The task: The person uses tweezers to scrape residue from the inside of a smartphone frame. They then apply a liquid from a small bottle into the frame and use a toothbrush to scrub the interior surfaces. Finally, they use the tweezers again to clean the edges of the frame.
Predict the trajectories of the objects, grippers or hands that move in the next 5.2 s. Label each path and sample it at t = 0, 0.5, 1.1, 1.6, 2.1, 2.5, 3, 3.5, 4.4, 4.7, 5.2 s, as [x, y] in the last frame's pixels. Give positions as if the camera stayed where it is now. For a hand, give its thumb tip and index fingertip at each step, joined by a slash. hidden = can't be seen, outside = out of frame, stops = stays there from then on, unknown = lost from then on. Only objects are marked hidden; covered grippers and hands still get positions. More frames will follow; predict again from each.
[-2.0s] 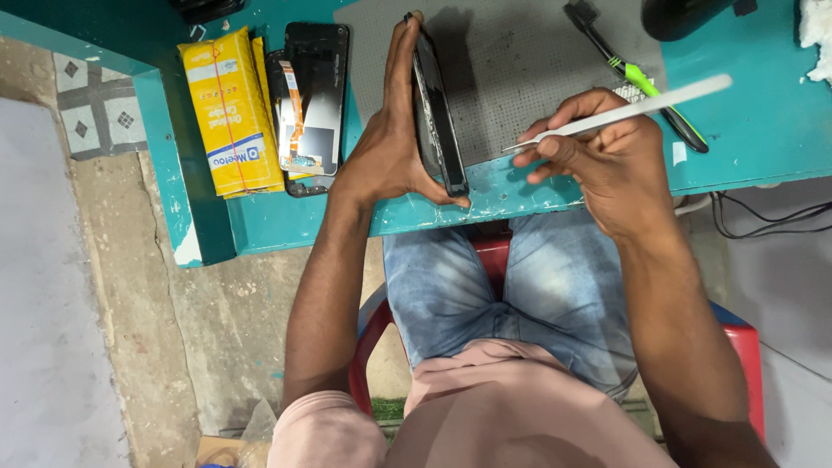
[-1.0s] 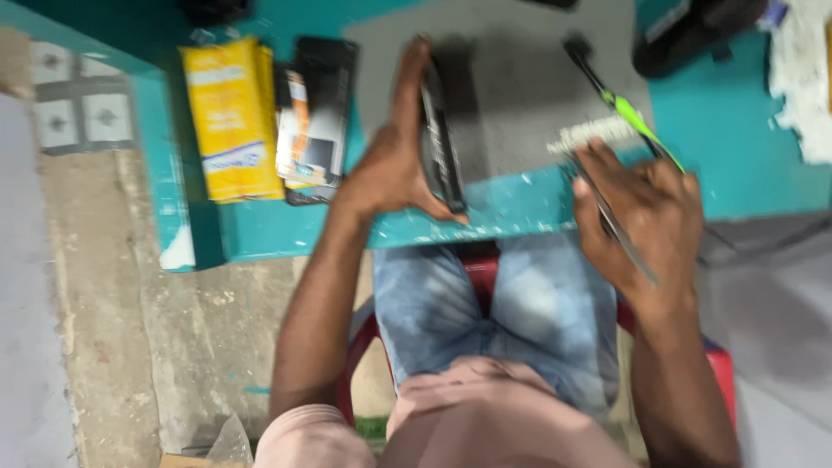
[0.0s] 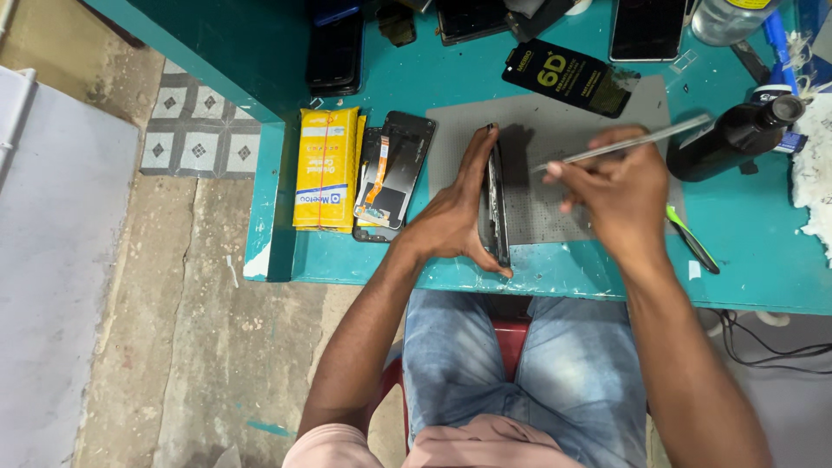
metal tweezers: [621, 144] [588, 136] [563, 114] [562, 115] [560, 119] [562, 124] [560, 125] [559, 127] [550, 118] stops
right hand: [560, 165]/[595, 146] [540, 149]/[563, 132] [518, 132]/[544, 120] [518, 135]/[544, 120] [518, 135]/[542, 124] [518, 136]/[540, 128] [516, 136]/[537, 128] [515, 138]/[537, 132] [515, 137]/[537, 123] stops

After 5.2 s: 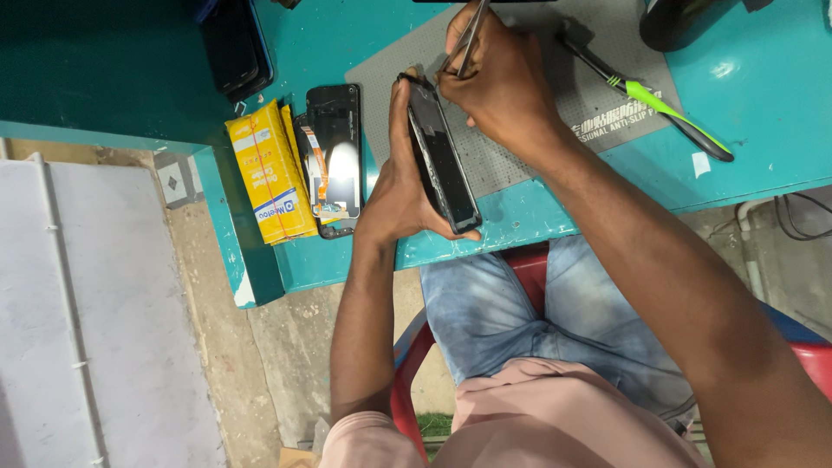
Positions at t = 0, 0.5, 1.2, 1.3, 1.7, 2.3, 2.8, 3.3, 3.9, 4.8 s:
smartphone frame: [441, 155] [441, 154] [438, 149] [438, 150] [437, 149] [436, 148] [435, 148] [415, 164] [413, 167] [388, 185]
metal tweezers: [471, 32] [468, 34] [479, 48] [484, 48] [489, 54] [493, 63] [500, 67] [487, 69] [467, 90] [485, 50]
left hand: [476, 244]/[396, 85] [475, 242]/[395, 85] [476, 240]/[393, 79] [476, 240]/[393, 79] [475, 238]/[391, 78] [472, 237]/[388, 76] [473, 238]/[389, 77] [466, 250]/[358, 103] [467, 259]/[356, 107] [452, 277]/[313, 129]
right hand: [439, 72]/[454, 48] [444, 83]/[457, 52] [455, 108]/[466, 81] [457, 112]/[468, 85] [458, 125]/[469, 103] [459, 138]/[473, 116] [466, 146]/[478, 123] [457, 138]/[458, 138] [444, 155]/[456, 158] [685, 63]/[712, 43]

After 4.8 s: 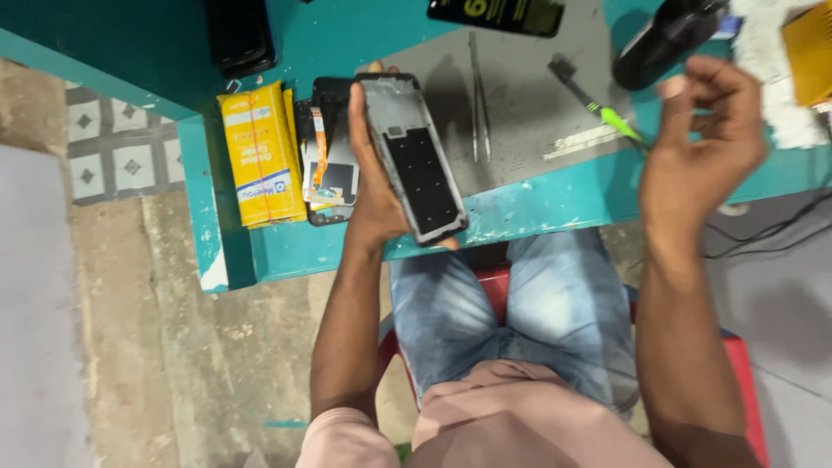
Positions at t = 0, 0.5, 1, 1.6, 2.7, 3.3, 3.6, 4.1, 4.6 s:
smartphone frame: [412, 157] [397, 207] [402, 218] [400, 215] [388, 196] [412, 209] [410, 208] [404, 192] [388, 190]
green and black toothbrush: [611, 117] [601, 97] [544, 129] [548, 54] [549, 107] [548, 95] [525, 133] [537, 110] [574, 85]
left hand: [457, 252]/[350, 96] [400, 261]/[353, 123] [423, 316]/[373, 109] [407, 192]/[397, 121] [394, 182]/[374, 94] [418, 192]/[407, 105] [409, 173]/[408, 108] [405, 163]/[391, 92] [390, 238]/[386, 99]
right hand: [656, 83]/[675, 71] [592, 104]/[562, 61] [485, 129]/[461, 112] [482, 102]/[453, 91] [498, 122]/[462, 113] [507, 140]/[486, 122] [495, 170]/[469, 165] [475, 153]/[450, 151] [510, 92]/[488, 89]

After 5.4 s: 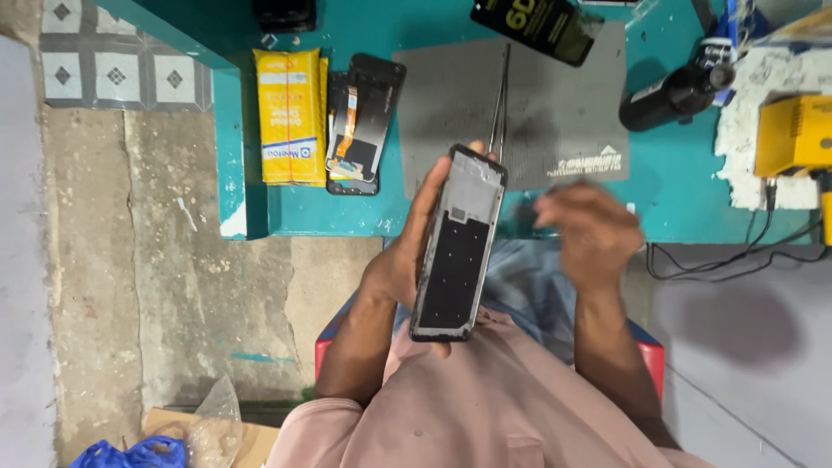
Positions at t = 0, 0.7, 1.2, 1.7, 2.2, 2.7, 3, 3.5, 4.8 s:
smartphone frame: [458, 246] [466, 241] [463, 243] [461, 246] [465, 268] [470, 273] [474, 271] [472, 273] [460, 259]
green and black toothbrush: [578, 214] [571, 220] [586, 202] [556, 253] [594, 216] [606, 220] [598, 221] [594, 218] [582, 233]
left hand: [444, 354]/[448, 162] [464, 344]/[439, 152] [476, 312]/[429, 154] [467, 236]/[431, 159] [439, 223]/[441, 156] [478, 284]/[453, 188] [476, 303]/[459, 186] [474, 305]/[459, 189] [439, 346]/[447, 183]
right hand: [554, 198]/[538, 198] [543, 216]/[543, 209] [552, 194]/[561, 184] [533, 232]/[535, 239] [559, 206]/[572, 197] [572, 211]/[586, 202] [568, 209]/[583, 194] [560, 206]/[570, 192] [545, 220]/[534, 218]

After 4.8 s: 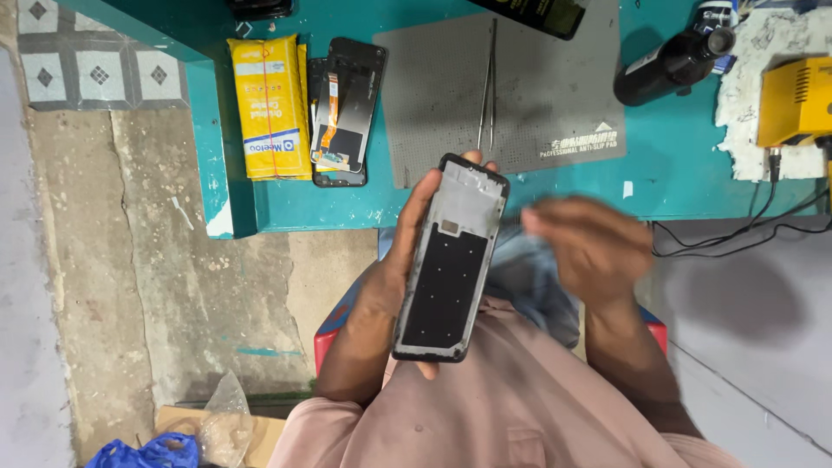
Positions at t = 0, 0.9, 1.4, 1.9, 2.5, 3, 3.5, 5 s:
smartphone frame: [451, 260] [436, 246] [433, 241] [453, 237] [453, 203] [447, 220] [445, 224] [465, 251]
green and black toothbrush: [578, 227] [532, 273] [570, 218] [560, 241] [530, 281] [523, 303] [507, 309] [596, 164]
left hand: [433, 350]/[434, 182] [447, 271]/[420, 172] [390, 232]/[476, 173] [370, 260]/[481, 197] [485, 283]/[352, 172] [490, 278]/[350, 203] [480, 291]/[369, 180] [468, 343]/[430, 183]
right hand: [540, 215]/[527, 214] [507, 260]/[492, 257] [525, 225]/[539, 182] [524, 229]/[529, 220] [518, 244]/[515, 251] [511, 267]/[511, 271] [497, 286]/[501, 287] [557, 160]/[555, 159]

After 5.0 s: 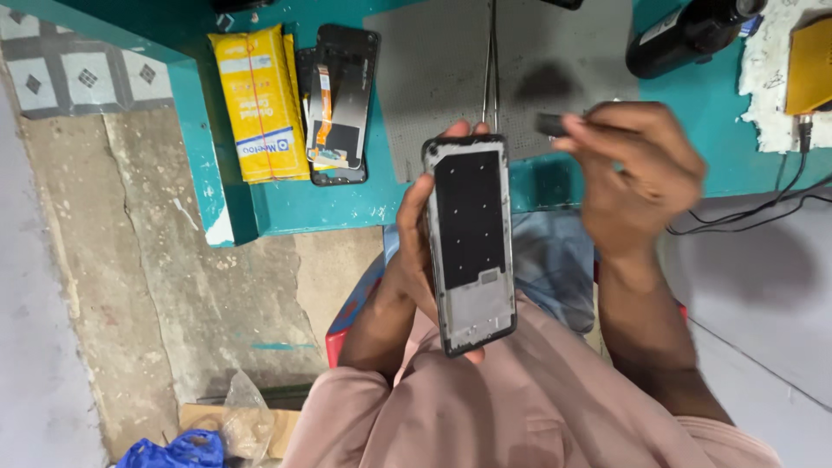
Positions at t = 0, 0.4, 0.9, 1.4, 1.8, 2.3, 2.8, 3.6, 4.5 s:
smartphone frame: [471, 243] [477, 256] [479, 263] [467, 260] [468, 261] [473, 266] [471, 270] [413, 219] [370, 220]
green and black toothbrush: [618, 137] [617, 165] [658, 155] [642, 141] [660, 146] [649, 140] [648, 150] [535, 104] [535, 104]
left hand: [478, 338]/[427, 171] [480, 358]/[438, 187] [467, 375]/[438, 191] [449, 378]/[434, 180] [447, 379]/[438, 179] [424, 400]/[472, 163] [447, 306]/[461, 178] [312, 254]/[443, 142] [419, 279]/[367, 156]
right hand: [572, 132]/[570, 131] [550, 169]/[557, 169] [583, 135]/[589, 136] [550, 154]/[555, 144] [556, 163]/[560, 151] [554, 153]/[557, 145] [563, 165]/[540, 171] [491, 256]/[527, 114] [515, 155]/[558, 95]

